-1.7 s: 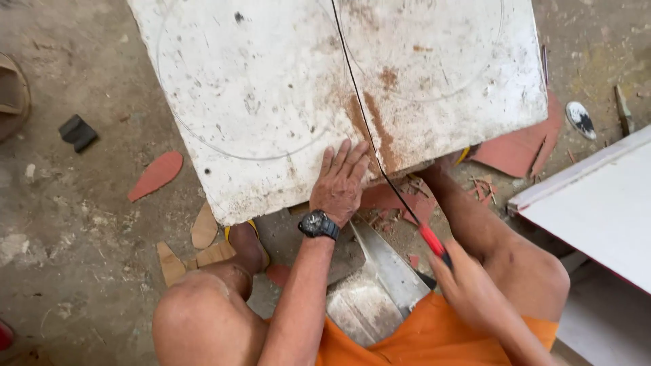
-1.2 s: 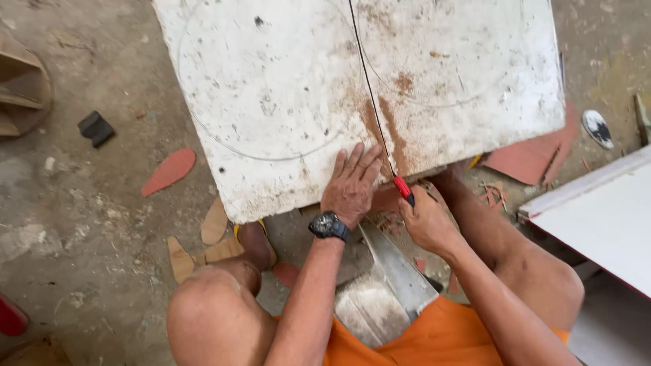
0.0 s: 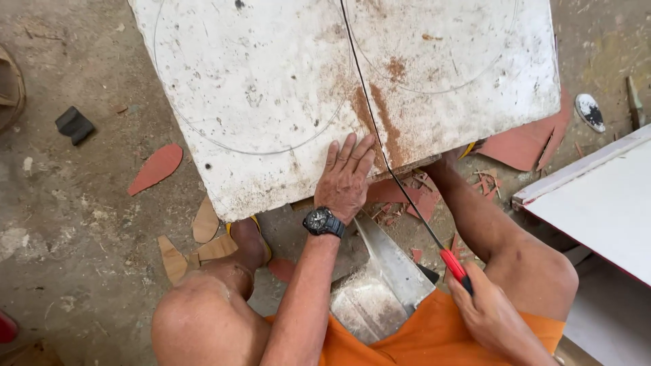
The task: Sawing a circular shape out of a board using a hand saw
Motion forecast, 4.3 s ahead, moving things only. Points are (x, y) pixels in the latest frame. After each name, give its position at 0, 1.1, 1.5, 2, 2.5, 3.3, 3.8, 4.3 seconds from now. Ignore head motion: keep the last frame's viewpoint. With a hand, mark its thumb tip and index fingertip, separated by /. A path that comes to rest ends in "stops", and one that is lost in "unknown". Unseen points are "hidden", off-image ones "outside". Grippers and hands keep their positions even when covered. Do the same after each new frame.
red-handled hand saw: (438, 244) (444, 253) (389, 170) (434, 238) (424, 220) (442, 248) (393, 174) (394, 175)
left hand: (361, 173)/(377, 146) (362, 170)/(377, 147) (370, 176)/(372, 150) (373, 176)/(371, 149) (368, 173)/(379, 148) (362, 170)/(377, 145) (370, 174)/(377, 147) (347, 154)/(326, 128)
right hand: (453, 278)/(465, 291) (459, 297)/(471, 303) (397, 202)/(403, 201) (446, 278)/(452, 271) (437, 257)/(452, 268) (457, 290)/(473, 300) (403, 205)/(409, 206) (403, 206)/(408, 202)

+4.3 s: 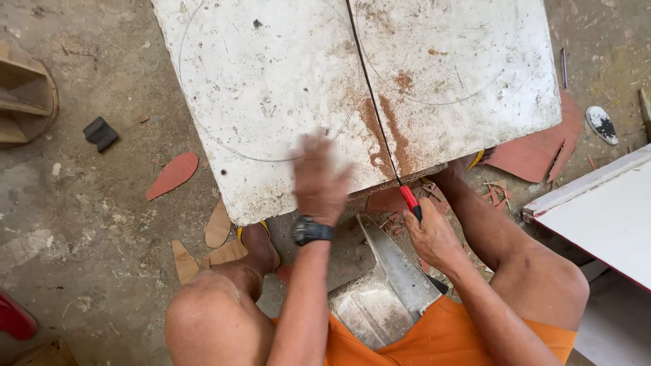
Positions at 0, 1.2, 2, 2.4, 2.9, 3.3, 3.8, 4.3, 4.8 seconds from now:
red-handled hand saw: (400, 183) (433, 237) (426, 218) (399, 182) (441, 242) (394, 173) (439, 238) (406, 185) (396, 178)
left hand: (352, 162)/(332, 137) (233, 147)/(196, 152) stops
right hand: (409, 212)/(414, 209) (451, 278)/(453, 270) (439, 260)/(447, 258) (405, 213)/(410, 214) (455, 285)/(473, 295) (399, 203)/(406, 205) (450, 279)/(457, 277) (414, 218)/(421, 218) (397, 209)/(403, 210)

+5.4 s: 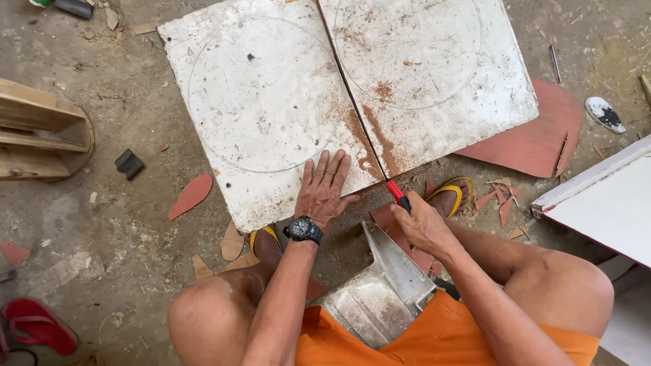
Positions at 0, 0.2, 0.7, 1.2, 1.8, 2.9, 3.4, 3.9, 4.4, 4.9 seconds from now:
red-handled hand saw: (388, 180) (386, 179) (421, 233) (388, 183) (392, 188) (390, 184) (394, 182) (440, 237) (395, 177) (407, 168)
left hand: (362, 201)/(348, 158) (362, 197)/(349, 158) (366, 207)/(351, 162) (361, 190)/(352, 159) (362, 191)/(353, 158) (238, 170)/(198, 179) (240, 170)/(219, 182) (241, 169)/(216, 177) (239, 164)/(220, 178) (250, 168)/(235, 178)
right hand: (394, 207)/(401, 204) (396, 207)/(401, 206) (435, 270)/(450, 283) (397, 209)/(411, 216) (399, 216)/(406, 217) (401, 211)/(405, 208) (407, 211)/(410, 210) (457, 275)/(467, 284) (403, 209)/(407, 211) (418, 205)/(425, 197)

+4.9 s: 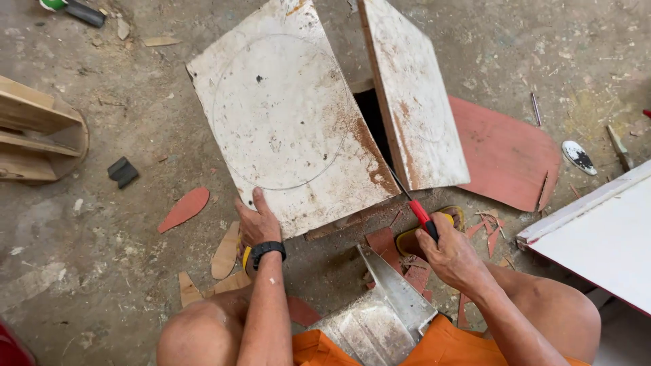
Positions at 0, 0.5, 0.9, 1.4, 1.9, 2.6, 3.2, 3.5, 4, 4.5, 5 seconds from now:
red-handled hand saw: (410, 197) (420, 181) (462, 148) (426, 112) (423, 118) (426, 126) (424, 128) (423, 131) (425, 130) (427, 132) (436, 136)
white board piece with large circle: (279, 113) (280, 112) (277, 113) (284, 110) (282, 109) (278, 86) (358, 18) (362, 27) (294, 97) (286, 126) (294, 120)
white board piece with smaller circle: (415, 94) (415, 94) (415, 94) (415, 90) (417, 94) (435, 107) (450, 124) (450, 130) (430, 103) (433, 107) (437, 100)
left hand: (255, 189)/(237, 198) (263, 187)/(244, 199) (263, 190)/(243, 198) (262, 186)/(239, 195) (254, 182)/(243, 204) (233, 186)/(224, 208) (303, 43)/(255, 62) (302, 40)/(249, 48) (243, 163)/(233, 181) (244, 199)/(219, 213) (263, 183)/(248, 189)
right hand: (420, 234)/(425, 226) (431, 212)/(433, 209) (440, 188)/(467, 167) (418, 173)/(422, 126) (418, 179)/(420, 129) (415, 185)/(422, 136) (403, 188)/(423, 140) (403, 187)/(427, 140) (410, 192)/(423, 141) (416, 194)/(420, 145) (424, 195)/(427, 146)

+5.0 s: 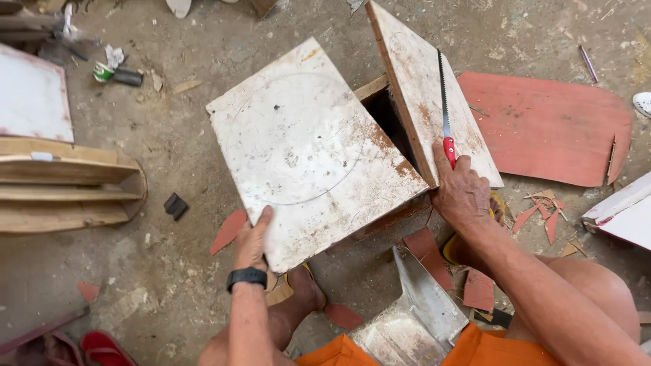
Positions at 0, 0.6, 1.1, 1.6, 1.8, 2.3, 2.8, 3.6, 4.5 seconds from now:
red-handled hand saw: (447, 129) (432, 128) (436, 129) (511, 111) (513, 130) (564, 118) (605, 115) outside outside
white board piece with large circle: (297, 140) (328, 45) (321, 63) (319, 131) (321, 148) (329, 150) stops
white board piece with smaller circle: (432, 97) (420, 106) (426, 103) (467, 103) (461, 112) (470, 112) (477, 108) (503, 140) (530, 134)
left hand: (276, 205)/(267, 210) (304, 52)/(277, 67) (277, 102)/(233, 98) (300, 207)/(296, 205) (330, 228)/(314, 227) (350, 262)/(331, 255) (499, 170)/(475, 178) (534, 149)/(502, 179) (452, 224)/(442, 220)
right hand: (444, 193)/(439, 140) (427, 184)/(424, 143) (429, 186)/(430, 140) (508, 177)/(492, 134) (512, 194)/(501, 146) (551, 185)/(545, 143) (581, 185)/(585, 145) outside (638, 122)/outside

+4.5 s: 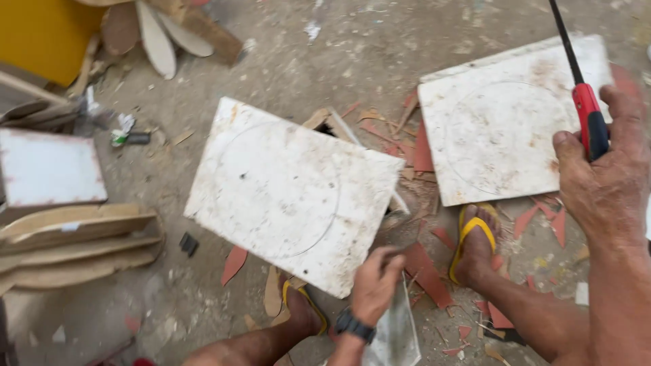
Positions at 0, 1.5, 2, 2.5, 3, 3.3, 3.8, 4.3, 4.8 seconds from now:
red-handled hand saw: (579, 79) (384, 118) (372, 149) (398, 235) (455, 200) (443, 209) (472, 189) (374, 100) (416, 151)
white board piece with large circle: (282, 191) (282, 193) (285, 196) (292, 196) (304, 178) (316, 176) (308, 189) (305, 196) (313, 196)
left hand: (401, 256)/(400, 249) (296, 278)/(292, 296) (264, 246)/(272, 257) (206, 214)/(232, 229) (241, 263)/(232, 271) (271, 261)/(282, 267) (246, 265)/(258, 263) (258, 272)/(255, 278) (221, 235)/(224, 243)
right hand: (562, 135)/(602, 91) (385, 161)/(410, 135) (374, 171)/(387, 156) (398, 266)/(403, 254) (445, 252)/(461, 231) (435, 261)/(453, 233) (457, 235)/(470, 221) (382, 129)/(395, 123) (416, 176)/(430, 184)

